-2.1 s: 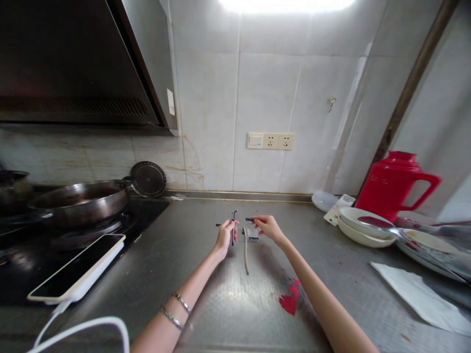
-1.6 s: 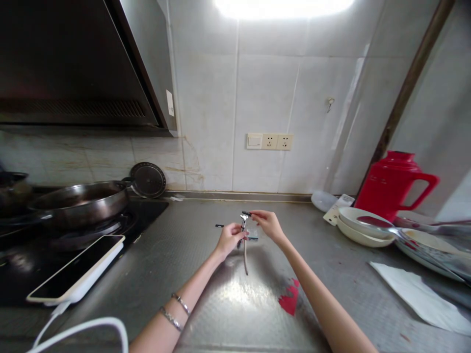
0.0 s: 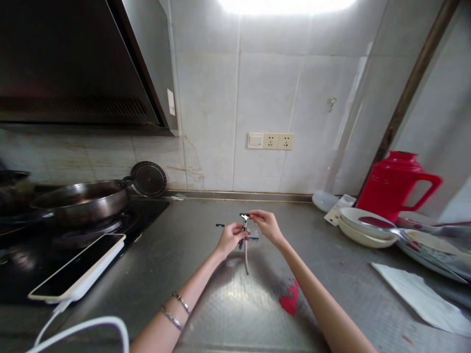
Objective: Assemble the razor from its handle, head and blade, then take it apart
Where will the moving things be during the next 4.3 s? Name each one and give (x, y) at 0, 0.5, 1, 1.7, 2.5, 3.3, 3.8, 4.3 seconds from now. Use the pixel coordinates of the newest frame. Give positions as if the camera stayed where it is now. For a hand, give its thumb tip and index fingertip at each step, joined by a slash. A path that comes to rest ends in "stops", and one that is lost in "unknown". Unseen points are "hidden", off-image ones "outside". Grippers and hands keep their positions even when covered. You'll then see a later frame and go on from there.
black and silver razor handle: (244, 227) (245, 228) (244, 227) (236, 224) (238, 239) stops
green and black razor cartridge: (244, 214) (245, 214) (244, 213) (235, 206) (236, 228) stops
left hand: (251, 232)/(247, 230) (251, 231)/(247, 230) (250, 230)/(247, 229) (237, 218)/(241, 218) (217, 212)/(222, 216) (219, 224)/(220, 223) (222, 224)/(223, 229) (221, 222)/(223, 227)
right hand: (252, 216)/(247, 215) (252, 216)/(247, 215) (251, 216)/(246, 215) (237, 228)/(236, 237) (239, 241)/(241, 245) (253, 228)/(254, 236) (260, 224)/(260, 232) (259, 222)/(260, 231)

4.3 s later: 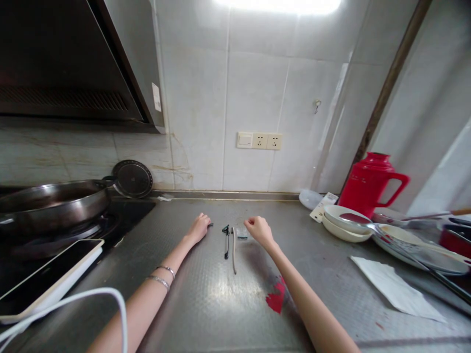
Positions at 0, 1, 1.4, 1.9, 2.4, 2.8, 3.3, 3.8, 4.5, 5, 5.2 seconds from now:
black and silver razor handle: (227, 243) (227, 243) (227, 243) (227, 243) (227, 243) (227, 243) (230, 230) (254, 228) (290, 244) (293, 246) (293, 246)
green and black razor cartridge: (226, 228) (226, 228) (226, 228) (226, 228) (226, 228) (226, 229) (230, 216) (249, 211) (281, 229) stops
dark razor cartridge with teal strip: (210, 225) (229, 230) (243, 231) stops
white toothbrush: (234, 250) (234, 250) (234, 250) (234, 250) (234, 250) (234, 250) (234, 250) (234, 250) (237, 250) (257, 240) (261, 242)
left hand: (210, 223)/(212, 228) (229, 229)/(229, 234) (227, 230)/(224, 236) (231, 241)/(224, 250) (233, 241)/(226, 248) (229, 243)/(226, 246) (233, 234)/(229, 238) (239, 235)/(233, 244) (235, 246)/(232, 248) (254, 241)/(251, 241) (261, 241)/(254, 240)
right hand: (247, 222)/(248, 230) (232, 233)/(229, 230) (247, 231)/(247, 231) (246, 234)/(246, 234) unknown

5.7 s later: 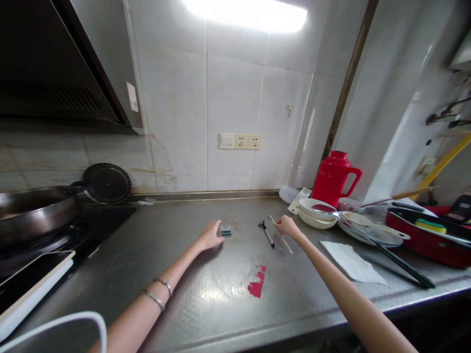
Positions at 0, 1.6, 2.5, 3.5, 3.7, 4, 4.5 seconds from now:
dark razor cartridge with teal strip: (226, 231) (260, 231) hidden (286, 235) stops
clear plastic cartridge case: (226, 231) (260, 231) hidden (286, 236) stops
left hand: (222, 238)/(222, 222) (240, 243)/(237, 223) (200, 231)/(200, 225) (177, 240)/(178, 233) stops
right hand: (277, 226)/(278, 231) (265, 239)/(256, 224) unknown

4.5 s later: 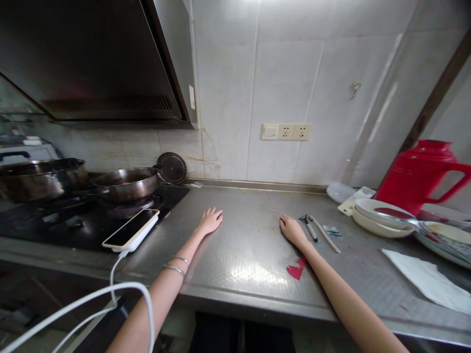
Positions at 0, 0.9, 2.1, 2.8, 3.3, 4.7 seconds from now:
black and silver razor handle: (311, 230) (310, 227) (258, 219) (243, 219) stops
green and black razor cartridge: (303, 218) (303, 218) (253, 206) (242, 208) stops
white toothbrush: (324, 233) (324, 233) (324, 233) (324, 233) (323, 227) (259, 222)
left hand: (222, 216)/(222, 211) (228, 208)/(231, 209) (258, 214)/(256, 221) (245, 216)/(242, 219) stops
right hand: (282, 221)/(279, 221) (315, 233)/(314, 232) (266, 221)/(266, 225) (325, 229)/(327, 231) (321, 231)/(325, 235) (259, 219)/(263, 224)

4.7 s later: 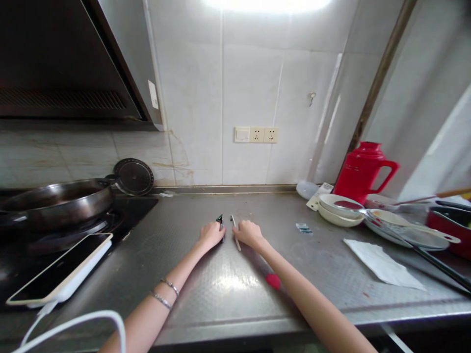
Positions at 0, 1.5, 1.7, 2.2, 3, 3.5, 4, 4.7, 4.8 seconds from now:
dark razor cartridge with teal strip: (305, 228) (269, 221) (250, 222) (246, 224) stops
clear plastic cartridge case: (304, 228) (268, 222) (250, 223) (246, 225) stops
left hand: (224, 227)/(220, 232) (212, 225)/(211, 229) (212, 225)/(211, 229) (212, 225)/(211, 229) (201, 223)/(197, 218) unknown
right hand: (237, 228)/(240, 232) (271, 225)/(270, 215) (252, 227)/(251, 216) (246, 229)/(246, 219) (263, 220)/(263, 216) stops

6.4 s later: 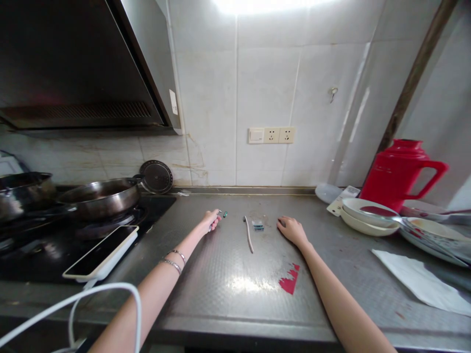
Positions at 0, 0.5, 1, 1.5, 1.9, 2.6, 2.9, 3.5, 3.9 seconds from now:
black and silver razor handle: (214, 222) (230, 222) (236, 222) (238, 221) (237, 220) (240, 220) stops
white toothbrush: (248, 234) (248, 234) (249, 234) (249, 231) (258, 205) (263, 211) (262, 212) (261, 211) (258, 214)
left hand: (219, 211)/(221, 218) (233, 213)/(237, 214) (241, 216)/(240, 215) (243, 219)/(241, 216) (242, 218)/(240, 215) (245, 220)/(240, 219) stops
right hand: (279, 223)/(278, 221) (279, 222)/(278, 219) (248, 232)/(254, 238) (251, 232)/(253, 239) (267, 211)/(262, 211) stops

